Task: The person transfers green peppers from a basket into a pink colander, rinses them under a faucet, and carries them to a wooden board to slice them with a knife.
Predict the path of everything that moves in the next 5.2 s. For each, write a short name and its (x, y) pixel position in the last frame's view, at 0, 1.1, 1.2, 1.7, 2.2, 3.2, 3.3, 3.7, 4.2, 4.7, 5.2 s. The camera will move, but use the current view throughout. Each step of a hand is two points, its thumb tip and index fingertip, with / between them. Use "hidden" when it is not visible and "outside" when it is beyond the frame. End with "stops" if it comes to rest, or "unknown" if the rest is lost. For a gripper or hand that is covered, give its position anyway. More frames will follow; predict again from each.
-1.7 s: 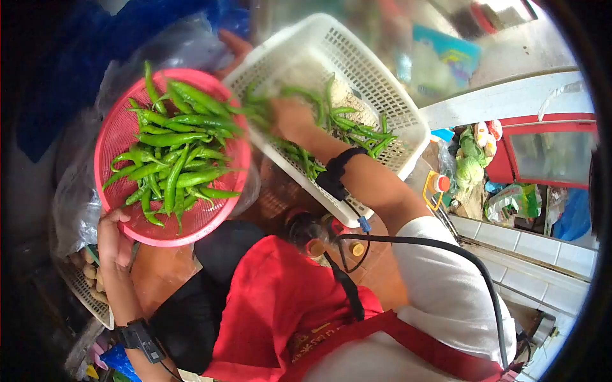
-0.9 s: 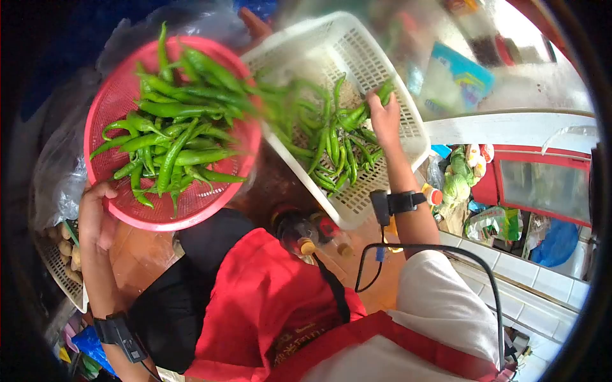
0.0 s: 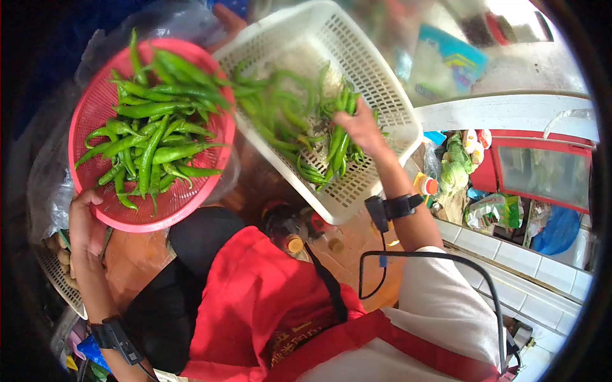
bunch of green peppers: (342, 129) (375, 101) (373, 98) (112, 112) (136, 108) stops
bunch of green peppers: hidden hidden hidden hidden hidden (349, 123) (341, 131) (337, 138) (336, 135) (307, 85) (322, 77)
right hand: (334, 118)/(341, 99) (393, 78)/(372, 64) (396, 73)/(372, 57) (94, 100)/(119, 62) (300, 47)/(298, 38) (354, 136)/(358, 136) (343, 147)/(349, 145) (336, 156)/(345, 147) (337, 145)/(347, 132) (310, 90)/(315, 87) (318, 84)/(323, 79)

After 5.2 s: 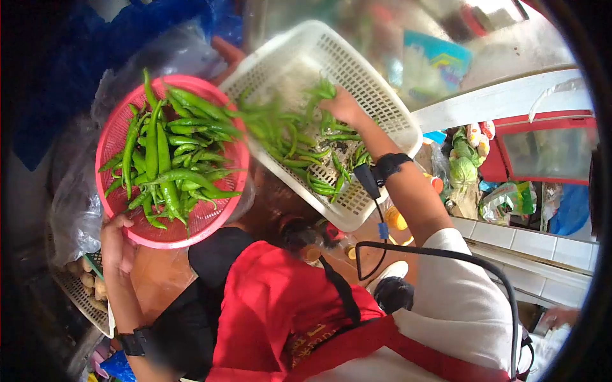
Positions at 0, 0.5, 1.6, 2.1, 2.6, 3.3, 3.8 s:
pink colander: (172, 161) (172, 162) (171, 161) (159, 165) (167, 162) (172, 158) (173, 159)
bunch of green peppers: (320, 95) (257, 98) (283, 112) (203, 104) (142, 149) (159, 142) (160, 142)
right hand: (317, 103)/(321, 97) (259, 111)/(266, 94) (274, 117)/(277, 114) (187, 122)/(187, 103) (134, 121)/(146, 94) (265, 130)/(267, 126) (265, 133)/(266, 125)

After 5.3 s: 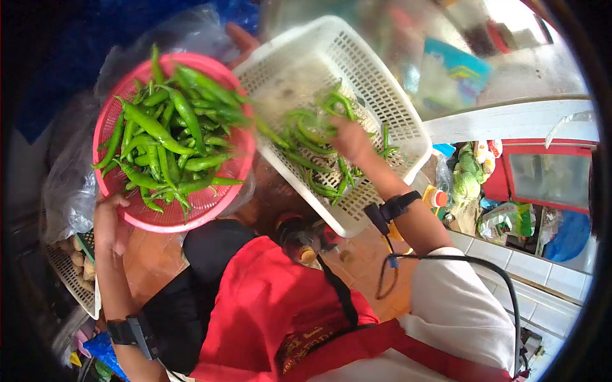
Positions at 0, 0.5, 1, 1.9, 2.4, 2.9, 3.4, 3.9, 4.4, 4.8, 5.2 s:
pink colander: (174, 142) (174, 142) (173, 142) (174, 143) (174, 145) (176, 142) (175, 143) (176, 143) (174, 142) (164, 144) (159, 148)
bunch of green peppers: (164, 124) (163, 124) (163, 124) (163, 123) (162, 124) (167, 119) (165, 119) (164, 120) (163, 120) (149, 131) hidden
bunch of green peppers: (327, 119) (304, 135) (299, 145) (321, 182) (323, 189) (353, 128) (375, 136) (390, 160) (380, 159) (375, 142) (131, 170)
right hand: (334, 130)/(336, 116) (308, 147)/(312, 135) (300, 169)/(303, 151) (329, 192)/(329, 183) (331, 199)/(334, 186) (352, 150)/(351, 135) (369, 133)/(361, 126) (412, 145)/(371, 124) (388, 145)/(354, 130) (369, 145)/(359, 116) (107, 164)/(103, 112)

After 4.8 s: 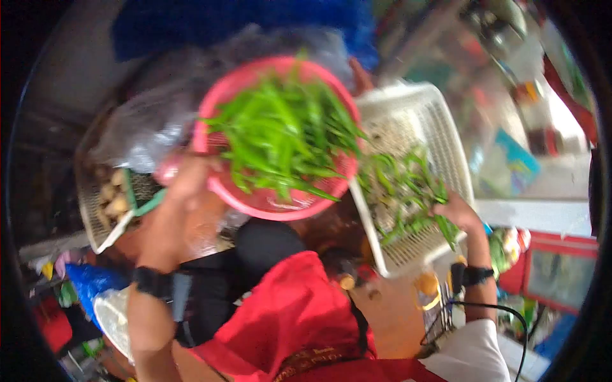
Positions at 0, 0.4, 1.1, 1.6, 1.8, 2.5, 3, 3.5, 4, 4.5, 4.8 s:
bunch of green peppers: (438, 205) (271, 148) (245, 130) (265, 128) (265, 130) (251, 134) stops
long green pepper: hidden hidden (257, 159) (281, 231) (269, 202) (254, 191) (242, 188) stops
bunch of green peppers: hidden hidden hidden hidden hidden hidden (429, 209) (424, 219) (424, 219) (410, 225) (414, 215)
left hand: (219, 167)/(223, 145) (220, 169)/(229, 138) (223, 161)/(227, 129) (221, 165)/(224, 131) (222, 164)/(226, 130) (213, 161)/(220, 144) (204, 157)/(212, 143) stops
right hand: (433, 206)/(432, 180) (253, 130)/(258, 82) (262, 136)/(264, 114) (300, 239)/(295, 220) (287, 227)/(287, 212) (433, 199)/(432, 195) (433, 208)/(440, 202) (435, 222)/(433, 217) (440, 225)/(438, 222) (419, 231)/(415, 221) (413, 222)/(415, 212)

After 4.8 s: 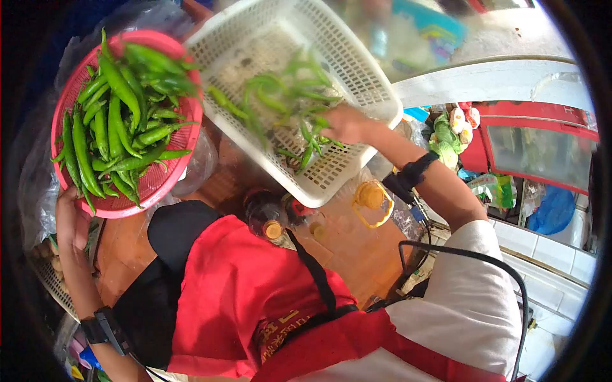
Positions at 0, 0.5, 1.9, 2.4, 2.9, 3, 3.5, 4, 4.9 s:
pink colander: (126, 124) (128, 124) (128, 124) (126, 126) (122, 127) (121, 127) (121, 125) (115, 127) (113, 129)
bunch of green peppers: (320, 124) (306, 121) (313, 93) (324, 57) (306, 52) (294, 59) (308, 55) (140, 36) (103, 99)
right hand: (322, 133)/(320, 121) (305, 137)/(315, 127) (320, 103)/(317, 89) (322, 67)/(329, 58) (308, 64)/(310, 45) (299, 67)/(296, 47) (299, 50)/(297, 44) (118, 41)/(126, 20) (77, 75)/(90, 62)

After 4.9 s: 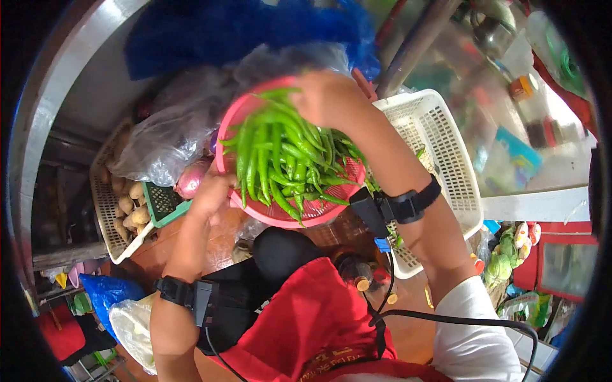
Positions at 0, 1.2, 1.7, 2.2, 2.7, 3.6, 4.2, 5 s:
pink colander: (292, 153) (289, 156) (309, 191) (301, 357) hidden hidden hidden hidden
long green pepper: (285, 205) (281, 223) hidden hidden hidden hidden hidden hidden
bunch of green peppers: (292, 124) (288, 128) (321, 166) (301, 322) hidden hidden hidden hidden
left hand: (239, 182)/(241, 156) (224, 203)/(224, 163) (238, 228)/(244, 191) outside/(190, 347) unknown
right hand: (294, 95)/(303, 91) (358, 192)/(343, 173) (371, 248)/(359, 216) outside/(413, 367) unknown

